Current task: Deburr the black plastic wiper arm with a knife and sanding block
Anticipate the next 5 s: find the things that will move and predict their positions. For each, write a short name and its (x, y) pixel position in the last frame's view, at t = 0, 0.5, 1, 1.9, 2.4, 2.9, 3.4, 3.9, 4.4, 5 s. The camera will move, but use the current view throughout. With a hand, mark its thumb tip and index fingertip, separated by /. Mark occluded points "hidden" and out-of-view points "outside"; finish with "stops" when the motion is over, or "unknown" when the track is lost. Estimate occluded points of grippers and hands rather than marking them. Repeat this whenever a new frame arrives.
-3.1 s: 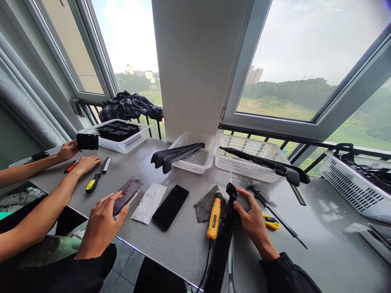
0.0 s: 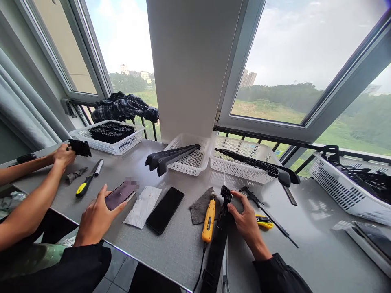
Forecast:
smartphone with charging cable: (120, 195) (113, 193) (105, 192) (64, 175) (86, 184) (104, 190) (118, 196) (115, 198) stops
black plastic wiper arm: (218, 243) (217, 239) (218, 237) (218, 235) (219, 238) (218, 241) (217, 240) (219, 241) (229, 237) (217, 232)
right hand: (229, 202)/(230, 192) (229, 202)/(229, 193) (229, 202)/(229, 192) (228, 202)/(228, 192) (228, 203)/(229, 192) (228, 203)/(229, 193) (228, 203)/(229, 193) (231, 200)/(232, 189) (241, 198)/(250, 181) (246, 197)/(246, 196)

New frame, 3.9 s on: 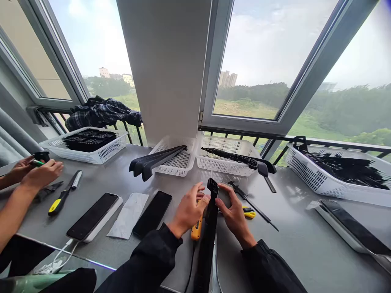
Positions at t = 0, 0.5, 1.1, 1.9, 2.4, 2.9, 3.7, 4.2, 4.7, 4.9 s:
black plastic wiper arm: (208, 239) (216, 234) (204, 231) (202, 226) (199, 228) (199, 227) (199, 225) (199, 224) stops
grey and white sanding block: hidden (228, 192) (234, 193) (221, 197) (208, 204) (207, 213) (213, 205) (212, 208) (215, 206) (212, 208)
left hand: (208, 197)/(205, 184) (224, 201)/(224, 200) (216, 196)/(215, 198) (211, 194)/(214, 201) (202, 188)/(205, 188) unknown
right hand: (217, 197)/(217, 186) (225, 194)/(232, 177) (229, 193)/(229, 192) (222, 197)/(215, 195) (203, 220)/(203, 204) (204, 226)/(204, 210) (204, 221)/(209, 208) stops

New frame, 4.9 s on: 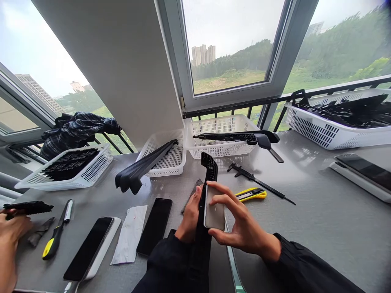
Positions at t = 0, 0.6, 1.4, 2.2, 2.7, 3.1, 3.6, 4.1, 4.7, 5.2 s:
black plastic wiper arm: (202, 226) (206, 227) (211, 228) (219, 230) (219, 234) (218, 233) (216, 233) (227, 237) (235, 242) (234, 242)
grey and white sanding block: (214, 207) (231, 193) (220, 211) (236, 194) (229, 200) (229, 200) (224, 209) (232, 196) (246, 184) (237, 192)
right hand: (209, 225)/(210, 206) (236, 186)/(226, 192) (218, 193)/(219, 206) (233, 179)/(237, 194) (228, 183)/(227, 197) (227, 185)/(224, 198) (221, 192)/(223, 208) (237, 180)/(237, 198) (249, 175)/(245, 191) (238, 179)/(235, 191)

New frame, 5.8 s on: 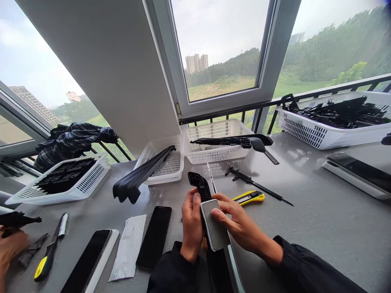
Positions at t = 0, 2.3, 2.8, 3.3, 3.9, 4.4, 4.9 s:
black plastic wiper arm: (214, 244) (214, 227) (211, 224) (204, 228) (210, 225) (213, 225) (224, 225)
grey and white sanding block: (215, 224) (216, 211) (214, 210) (211, 219) (220, 209) (226, 200) (230, 195)
left hand: (199, 191)/(203, 191) (202, 194)/(217, 200) (194, 195)/(209, 197) (182, 190)/(201, 199) (198, 191)/(213, 196) (205, 196)/(216, 195) (222, 205)/(232, 201)
right hand: (211, 209)/(210, 223) (213, 209)/(208, 194) (213, 206)/(207, 197) (209, 215)/(203, 206) (218, 200)/(213, 202) (226, 193)/(220, 195) (230, 189)/(226, 190)

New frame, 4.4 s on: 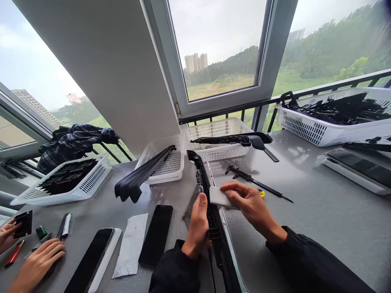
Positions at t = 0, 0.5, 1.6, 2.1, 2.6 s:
black plastic wiper arm: (213, 222) (224, 222) (220, 219) (219, 218) hidden
grey and white sanding block: (225, 198) (229, 193) (233, 196) (226, 198) (223, 207)
left hand: (205, 194)/(216, 193) (222, 202)/(232, 198) (217, 200)/(214, 179) (216, 198)/(210, 180) unknown
right hand: (226, 191)/(220, 192) (230, 186)/(225, 188) (231, 188)/(228, 191) (227, 190)/(223, 194) (223, 197)/(220, 202)

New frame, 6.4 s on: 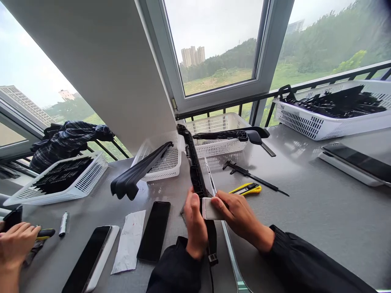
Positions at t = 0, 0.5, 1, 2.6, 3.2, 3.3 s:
black plastic wiper arm: (201, 193) hidden hidden (211, 186) (217, 195) (217, 194)
grey and white sanding block: (216, 208) (217, 208) (217, 216) (226, 201) (227, 197) (226, 197)
right hand: (210, 201)/(220, 213) (211, 202)/(222, 213) (207, 206)/(223, 215) (219, 191)/(230, 205) (222, 185)/(235, 200) (223, 184)/(234, 201)

